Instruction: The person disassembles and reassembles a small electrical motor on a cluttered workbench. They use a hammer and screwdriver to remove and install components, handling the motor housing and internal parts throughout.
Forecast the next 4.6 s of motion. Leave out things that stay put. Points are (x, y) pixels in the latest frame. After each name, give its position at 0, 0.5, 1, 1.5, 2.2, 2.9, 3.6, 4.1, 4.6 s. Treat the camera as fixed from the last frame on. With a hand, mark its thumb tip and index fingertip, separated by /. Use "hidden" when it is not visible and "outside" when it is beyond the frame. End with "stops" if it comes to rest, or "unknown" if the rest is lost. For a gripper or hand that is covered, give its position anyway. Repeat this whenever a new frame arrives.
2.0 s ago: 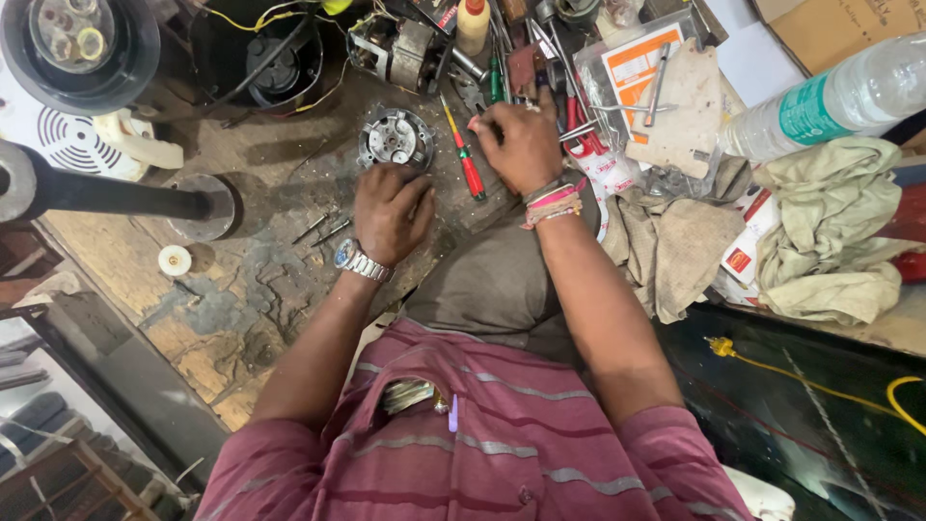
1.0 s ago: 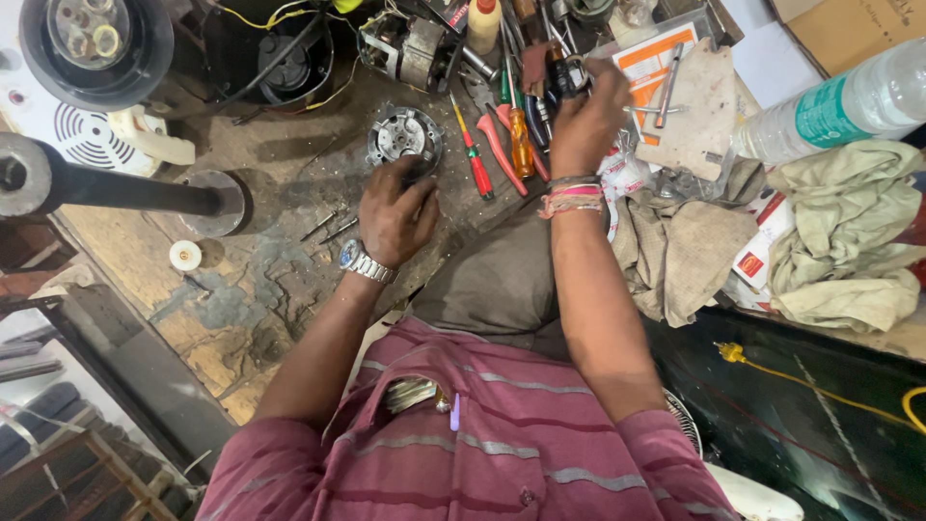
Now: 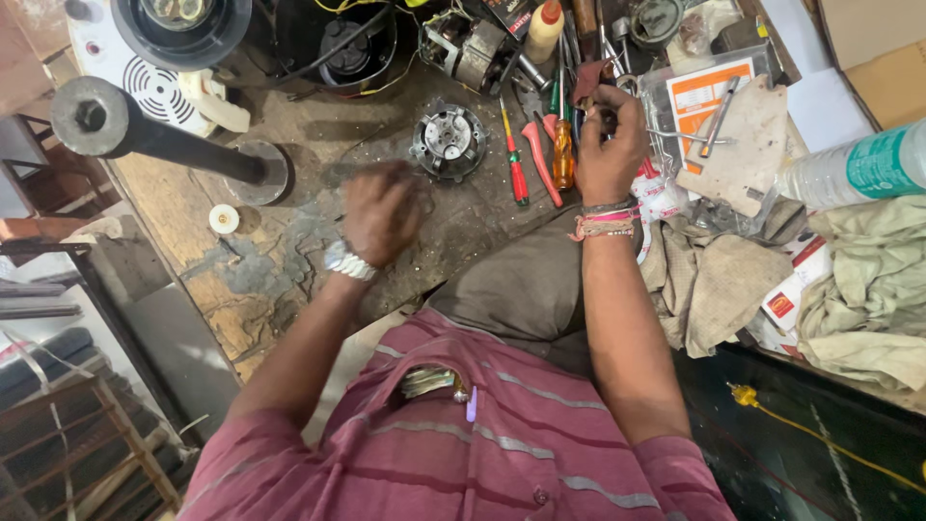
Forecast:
small white plastic coupler: (223, 219) (237, 224) (315, 195) (326, 170) stops
amber-handled screwdriver: (563, 151) (563, 151) (563, 151) (563, 151) hidden hidden hidden (549, 195) (550, 169)
left hand: (421, 199)/(413, 184) (250, 217)/(232, 209) (325, 204)/(308, 188) (504, 184)/(522, 155) (542, 159)/(557, 153) (542, 156)/(554, 153) (541, 164)/(556, 156) (528, 199)/(551, 183) (549, 92)/(544, 89)
right hand: (595, 113)/(601, 95) (595, 112)/(600, 95) (593, 116)/(597, 103) (651, 151)/(678, 134) (588, 150)/(600, 120) (663, 145)/(735, 95) (687, 138)/(723, 108) (545, 128)/(574, 86) (538, 174)/(577, 123)

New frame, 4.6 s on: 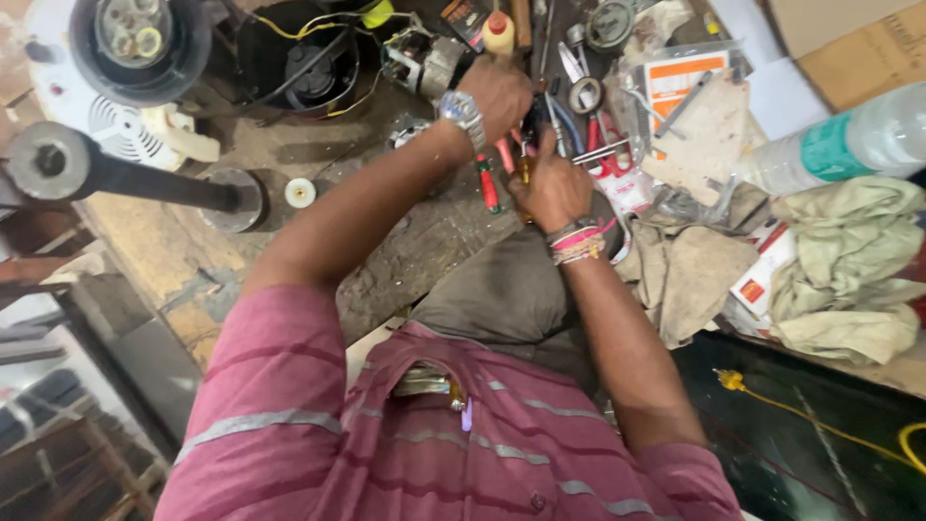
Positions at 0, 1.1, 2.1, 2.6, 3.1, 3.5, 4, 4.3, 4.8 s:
steel punch rod: hidden hidden (383, 129) (392, 116) (420, 124) (422, 129) (423, 132) (423, 126) (417, 131)
wooden-handled ball-peen hammer: (521, 22) (521, 22) (521, 22) (521, 22) outside outside outside outside (438, 148)
amber-handled screwdriver: (525, 174) (576, 123) (564, 132) stops
left hand: (517, 99)/(512, 97) (525, 85)/(545, 65) (354, 77)/(357, 81) (416, 112)/(412, 112) (441, 121)/(431, 121) (442, 122)/(429, 128) (439, 123)/(428, 128) (435, 122)/(424, 123) (429, 131)/(432, 107)
right hand: (514, 179)/(547, 127) (536, 146)/(538, 139) (524, 139)/(523, 127) (533, 137)/(534, 125) (530, 15)/outside (529, 13)/outside outside (595, 28)/outside (480, 194)/(487, 137)

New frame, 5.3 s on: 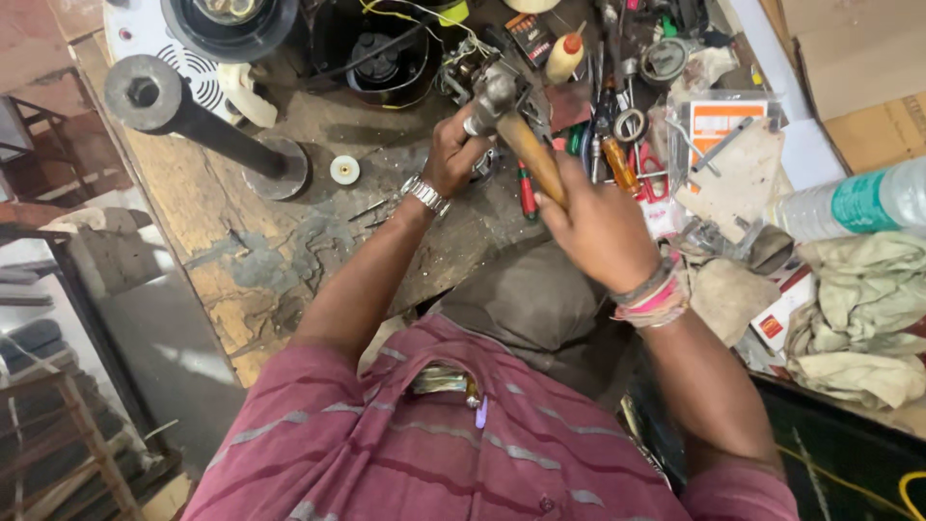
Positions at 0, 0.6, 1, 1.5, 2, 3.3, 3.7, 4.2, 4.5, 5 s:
round metal motor end housing: (485, 162) (485, 162) (485, 162) (485, 162) (485, 162) (406, 144) (396, 174) (475, 177) (479, 172) (480, 164)
steel punch rod: (473, 129) (469, 133) (467, 131) (468, 131) (441, 126) hidden (380, 168) stops
wooden-handled ball-peen hammer: (530, 148) (542, 147) (610, 156) (584, 159) (576, 157) (585, 166) (585, 166) (574, 160) (571, 158) (537, 221)
left hand: (489, 138)/(496, 115) (488, 136)/(476, 136) (485, 135)/(476, 135) (485, 137)/(476, 140) (464, 136)/(453, 130) (406, 168)/(381, 108) (399, 203)/(375, 143) (472, 210)/(464, 152) (469, 211)/(459, 149) (506, 237)/(508, 169)
right hand: (539, 201)/(557, 151) (552, 194)/(568, 148) (600, 192)/(626, 164) (596, 191)/(612, 156) (550, 186)/(570, 147) (524, 201)/(524, 182) (481, 194)/(460, 172) (583, 176)/(592, 151) (583, 184)/(581, 150) (528, 232)/(547, 188)

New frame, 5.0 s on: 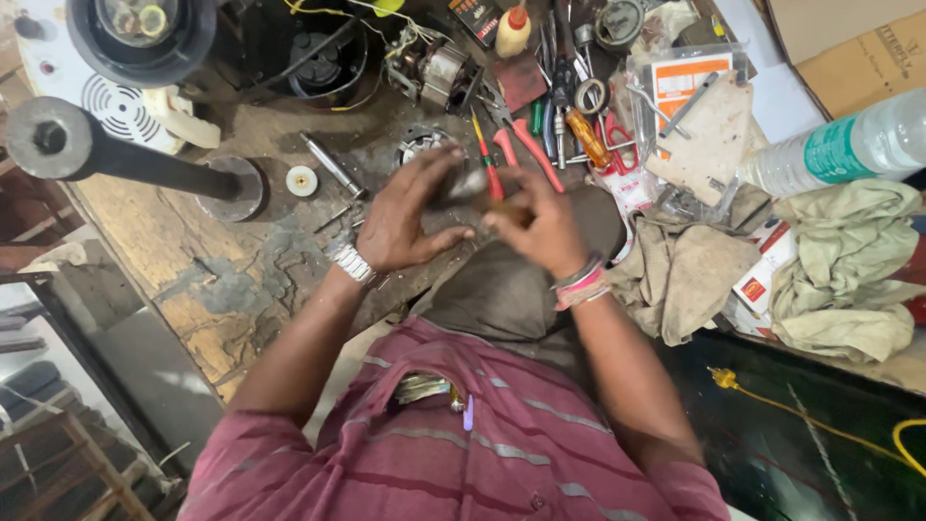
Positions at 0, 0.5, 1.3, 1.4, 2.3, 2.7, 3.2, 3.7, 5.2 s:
wooden-handled ball-peen hammer: (499, 207) (170, 165) (186, 165) (198, 169) (538, 179) (528, 178) (530, 182) (630, 145) (636, 149)
red and green screwdriver with yellow shaft: (488, 161) (488, 161) (488, 161) (488, 161) (488, 161) (488, 161) (488, 161) (499, 195) (513, 226)
left hand: (463, 230)/(453, 160) (194, 162)/(159, 146) (208, 168)/(173, 161) (223, 170)/(190, 161) (499, 148)/(507, 118) (498, 107)/(510, 97) (485, 163)/(478, 166) (497, 210)/(506, 202) (437, 177)/(409, 113)
right hand: (489, 221)/(503, 173) (465, 214)/(481, 170) (475, 211)/(473, 181) (473, 214)/(470, 182) (546, 200)/(556, 179) (531, 200)/(536, 189) (541, 197)/(537, 164) (618, 150)/(631, 115) (555, 241)/(567, 221)

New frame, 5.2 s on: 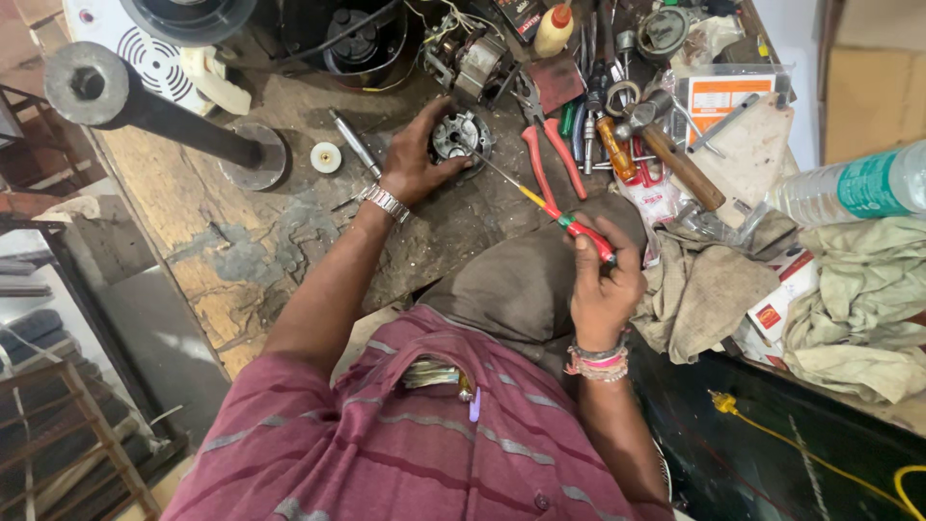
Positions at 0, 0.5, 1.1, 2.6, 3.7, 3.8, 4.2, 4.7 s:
round metal motor end housing: (459, 139) (462, 141) (469, 139) (463, 129) (462, 129) (458, 137) (450, 125) (432, 122)
wooden-handled ball-peen hammer: (676, 156) (676, 156) (676, 156) (724, 148) (643, 215) (636, 216) (678, 243) (695, 263)
red and green screwdriver with yellow shaft: (558, 216) (544, 197) (550, 196) (551, 193) (547, 166) (546, 171) (579, 181) (593, 198)
left hand: (467, 166)/(446, 97) (473, 163)/(470, 108) (486, 164)/(493, 124) (481, 161)/(492, 146) (477, 153)/(483, 140) (477, 149)/(484, 135) (464, 147)/(427, 84) (439, 133)/(391, 76)
right hand: (584, 240)/(598, 222) (566, 219)/(579, 210) (572, 219)/(593, 199) (702, 183)/(742, 144) (596, 220)/(619, 207) (588, 205)/(614, 191) (631, 215)/(682, 201) (649, 233)/(705, 223)

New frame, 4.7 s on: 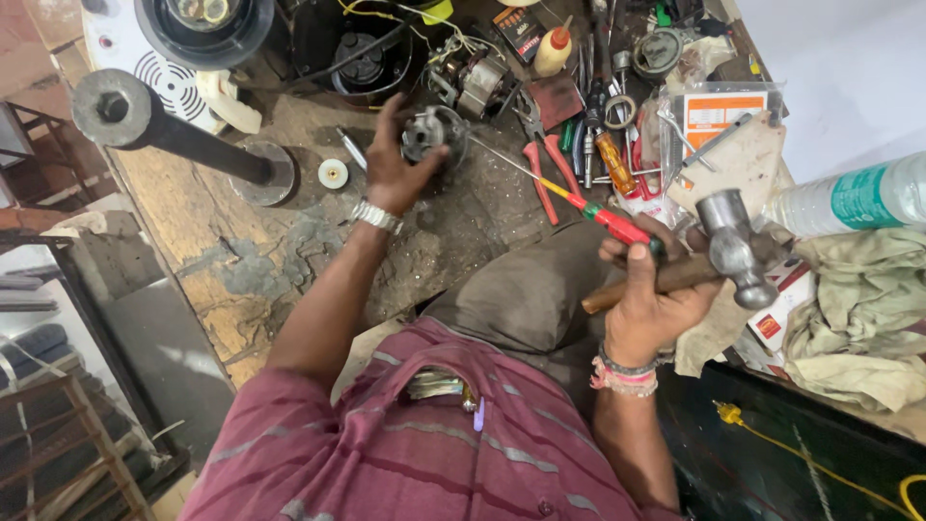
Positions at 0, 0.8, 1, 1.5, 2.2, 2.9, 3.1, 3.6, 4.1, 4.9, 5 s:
round metal motor end housing: (433, 137) (431, 142) (432, 141) (439, 139) (442, 145) (441, 147) (441, 141) (433, 139) (387, 123) (430, 168) (438, 173)
wooden-handled ball-peen hammer: (686, 269) (691, 279) (643, 262) (603, 250) (640, 246) (569, 267) (594, 244) (614, 237) (608, 234) (727, 243) (727, 218)
red and green screwdriver with yellow shaft: (587, 208) (591, 205) (548, 206) (523, 200) (513, 159) (475, 182) (479, 167) (530, 193) (542, 207) (672, 172) (687, 146)
left hand: (440, 148)/(394, 95) (438, 160)/(406, 100) (445, 158)/(405, 87) (447, 159)/(432, 98) (442, 151)/(450, 121) (438, 147)/(441, 110) (438, 150)/(442, 114) (439, 168)/(409, 94) (363, 121)/(367, 97) (401, 168)/(420, 159) (410, 173)/(431, 164)
right hand: (642, 242)/(696, 231) (640, 248)/(696, 237) (593, 244)/(639, 227) (565, 233)/(592, 218) (606, 232)/(633, 211) (536, 266)/(550, 233) (545, 252)/(561, 239) (554, 223)/(572, 196) (568, 231)/(581, 206) (686, 219)/(749, 210) (692, 188)/(747, 180)

